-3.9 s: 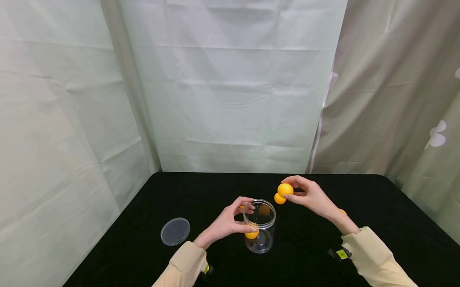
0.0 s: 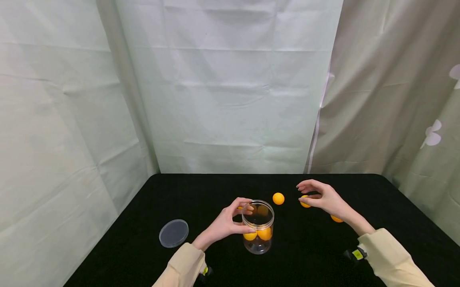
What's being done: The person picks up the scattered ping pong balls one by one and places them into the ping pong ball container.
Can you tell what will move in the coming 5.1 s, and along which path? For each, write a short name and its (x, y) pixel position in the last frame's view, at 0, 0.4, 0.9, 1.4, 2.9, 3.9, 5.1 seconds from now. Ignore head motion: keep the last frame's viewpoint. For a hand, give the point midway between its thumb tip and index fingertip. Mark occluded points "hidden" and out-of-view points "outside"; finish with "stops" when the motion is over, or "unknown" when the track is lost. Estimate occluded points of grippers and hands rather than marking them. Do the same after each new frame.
right hand: (293, 193) (301, 193) (310, 195) (319, 197) (329, 205) (329, 212) (329, 214)

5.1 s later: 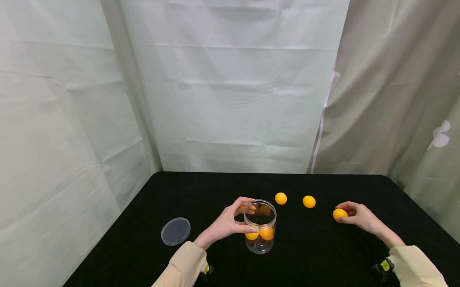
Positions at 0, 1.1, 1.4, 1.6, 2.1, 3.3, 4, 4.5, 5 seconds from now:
orange ping pong ball: (340, 215) (334, 211) (331, 209) (329, 209) (327, 207) (318, 203) (312, 202) (307, 200) (302, 199)
right hand: (331, 215) (325, 209) (322, 208) (321, 207) (318, 206) (308, 204) (302, 203) (298, 200) (294, 199)

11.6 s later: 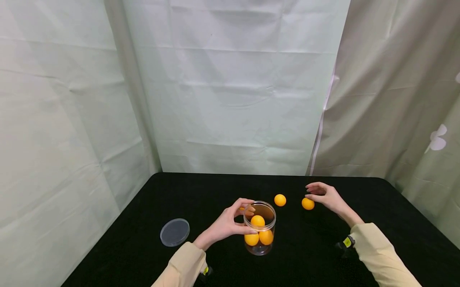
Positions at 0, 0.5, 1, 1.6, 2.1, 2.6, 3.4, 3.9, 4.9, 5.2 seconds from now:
right hand: (301, 192) (302, 193) (303, 196) (302, 198) (301, 199) (300, 200) (299, 202) (299, 200) (296, 198) (294, 197)

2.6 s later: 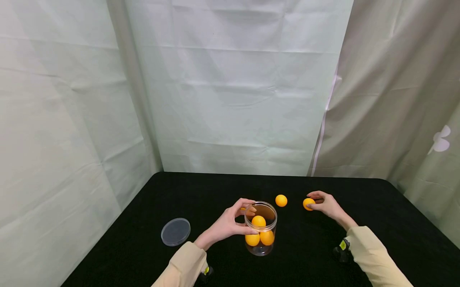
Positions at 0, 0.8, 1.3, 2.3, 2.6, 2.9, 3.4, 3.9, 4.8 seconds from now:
orange ping pong ball: (309, 204) (309, 204) (308, 203) (305, 200) (303, 199) (302, 198) (298, 197) (295, 195) (288, 193)
right hand: (301, 200) (300, 202) (300, 200) (297, 198) (295, 197) (294, 196) (290, 194) (286, 193) (279, 191)

